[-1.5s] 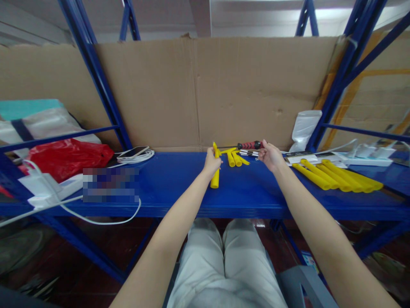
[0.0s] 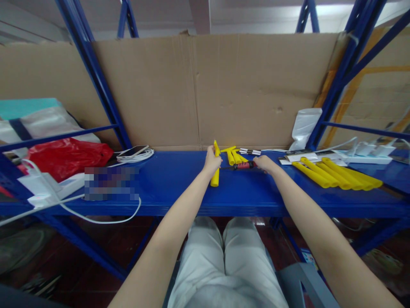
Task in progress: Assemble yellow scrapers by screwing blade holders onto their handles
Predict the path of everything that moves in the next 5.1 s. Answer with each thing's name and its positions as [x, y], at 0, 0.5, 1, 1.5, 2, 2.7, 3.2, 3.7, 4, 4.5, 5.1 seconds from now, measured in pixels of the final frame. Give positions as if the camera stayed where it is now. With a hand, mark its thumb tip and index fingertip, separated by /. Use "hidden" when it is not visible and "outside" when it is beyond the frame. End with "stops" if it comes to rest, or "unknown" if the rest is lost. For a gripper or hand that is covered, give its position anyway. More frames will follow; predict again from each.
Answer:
yellow scraper: [216, 165] [216, 165] [218, 167] [221, 169] [229, 167] [233, 167] [237, 169] stops
black and white card sleeve: [250, 152] [250, 152] [250, 152] [250, 152] [250, 152] [250, 152] [250, 152] [250, 152] [250, 152] [248, 152] [246, 130]
left hand: [219, 158]/[216, 145] [220, 160]/[217, 146] [222, 162]/[222, 151] [226, 164]/[223, 154] [232, 162]/[230, 153] [238, 163]/[235, 153] [233, 161]/[233, 153] [232, 162]/[237, 156] [233, 163]/[238, 155] [233, 162]/[238, 155] [229, 156]/[231, 150]
right hand: [252, 159]/[253, 164] [261, 161]/[262, 161] unknown

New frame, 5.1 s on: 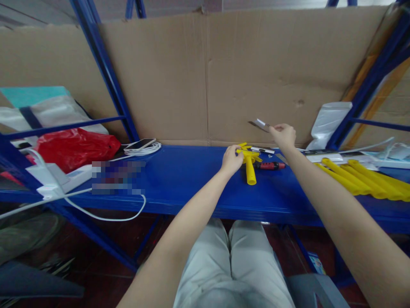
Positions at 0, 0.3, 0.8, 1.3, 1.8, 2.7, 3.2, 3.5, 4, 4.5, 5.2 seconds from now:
yellow scraper: [250, 169] [250, 169] [250, 169] [250, 169] [250, 169] [250, 168] [244, 165] [238, 162] [217, 154] [222, 152] [244, 155]
black and white card sleeve: [259, 125] [249, 139] [246, 146] [242, 154] [245, 147] [257, 135] [257, 136] [257, 135] [251, 143] [243, 149] [241, 149]
left hand: [240, 153]/[242, 147] [239, 144]/[239, 140] [235, 149]/[238, 150] [230, 156]/[234, 157] [234, 153]/[239, 152] [253, 164]/[245, 156] [247, 163]/[245, 158] [239, 154]/[238, 155] [212, 147]/[215, 148] [219, 145]/[223, 147] [234, 142]/[238, 143]
right hand: [270, 128]/[273, 128] [260, 140]/[261, 140] [256, 150]/[257, 145] [256, 153]/[251, 151] [255, 148]/[254, 140] [264, 138]/[268, 140] [263, 139]/[269, 141] [263, 138]/[269, 140] [260, 140]/[264, 144] [252, 147]/[256, 148] [252, 146]/[255, 148]

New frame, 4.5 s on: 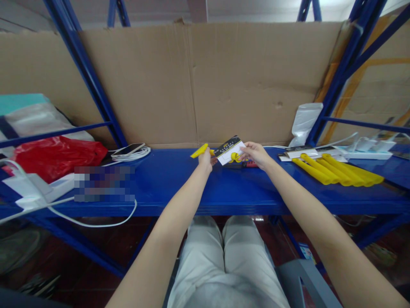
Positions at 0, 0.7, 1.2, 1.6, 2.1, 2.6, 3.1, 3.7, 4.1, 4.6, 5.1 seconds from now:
yellow scraper: [210, 153] [231, 155] [241, 162] [246, 164] [246, 165] [239, 162] [237, 161] [238, 161] [237, 160] [260, 145] [297, 154]
black and white card sleeve: [230, 150] [229, 150] [230, 147] [230, 147] [231, 151] [223, 151] [222, 151] [223, 150] [225, 148] [249, 131] [282, 140]
left hand: [208, 146]/[211, 148] [222, 143]/[225, 144] [226, 146]/[229, 148] [217, 136]/[226, 145] [226, 154]/[225, 150] [218, 152]/[217, 148] stops
right hand: [238, 147]/[241, 148] [237, 146]/[241, 148] [240, 146]/[241, 146] [241, 147]/[242, 146] [240, 149]/[240, 149] [235, 154]/[236, 148] [232, 163]/[228, 151] [233, 162]/[224, 159] [235, 161]/[225, 156] [255, 146]/[248, 139] unknown

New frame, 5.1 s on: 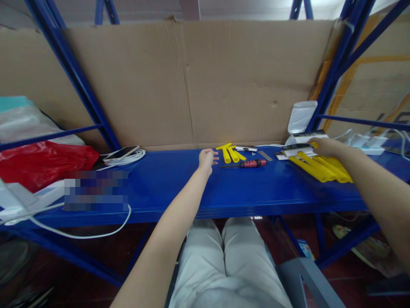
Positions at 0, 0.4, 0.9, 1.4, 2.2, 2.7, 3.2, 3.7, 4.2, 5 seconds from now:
yellow scraper: [295, 153] [322, 158] stops
black and white card sleeve: [280, 139] [303, 145] stops
yellow scraper: [225, 153] [225, 153] [225, 153] [223, 152] [220, 148] [218, 147] [217, 144] [220, 143] [232, 141] [237, 142]
left hand: [213, 152]/[213, 148] [212, 152]/[213, 149] [222, 163]/[225, 162] [224, 165]/[225, 157] [220, 156]/[221, 142] [219, 153]/[220, 141] [216, 152]/[218, 136] [217, 150]/[221, 136] [225, 149]/[234, 138] [223, 151]/[226, 151]

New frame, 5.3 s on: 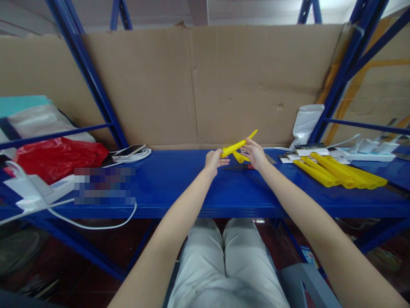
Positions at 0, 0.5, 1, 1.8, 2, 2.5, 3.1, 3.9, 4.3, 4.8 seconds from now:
yellow scraper: [237, 146] [240, 145] [241, 151] [219, 164] [219, 164] [220, 161] [223, 161] [224, 164] stops
left hand: [223, 152]/[224, 151] [227, 151]/[222, 148] [231, 163]/[231, 161] [227, 163]/[227, 161] [228, 162]/[227, 161] [227, 154]/[227, 155] [229, 161]/[229, 156] [232, 164]/[234, 158] stops
right hand: [244, 147]/[244, 139] [252, 138]/[254, 140] [254, 134]/[255, 141] [234, 157]/[234, 156] [234, 156]/[234, 154] [237, 149]/[236, 150] [238, 152]/[237, 149] [264, 155]/[277, 157] [269, 161]/[275, 157] [265, 154]/[275, 153]

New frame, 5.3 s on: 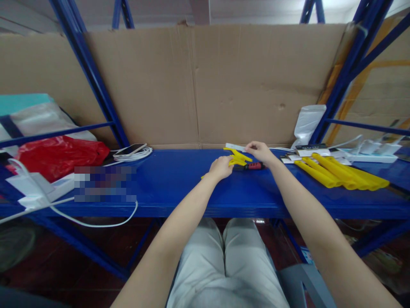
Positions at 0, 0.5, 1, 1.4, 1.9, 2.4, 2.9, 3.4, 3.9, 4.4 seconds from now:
metal scraper blade: [237, 148] [232, 156] [233, 155] [233, 155] [249, 148] [249, 159] [249, 159] [248, 159] stops
left hand: [232, 166]/[234, 160] [232, 166]/[233, 162] [232, 166]/[233, 161] [232, 166]/[235, 160] [233, 167]/[235, 161] [237, 166]/[240, 159] [238, 165]/[242, 158] stops
right hand: [244, 148]/[246, 150] [237, 160]/[241, 161] [239, 161]/[240, 162] [240, 160]/[240, 161] [248, 138]/[251, 142] [241, 149]/[244, 151] [238, 150]/[244, 152] [240, 150]/[242, 154] stops

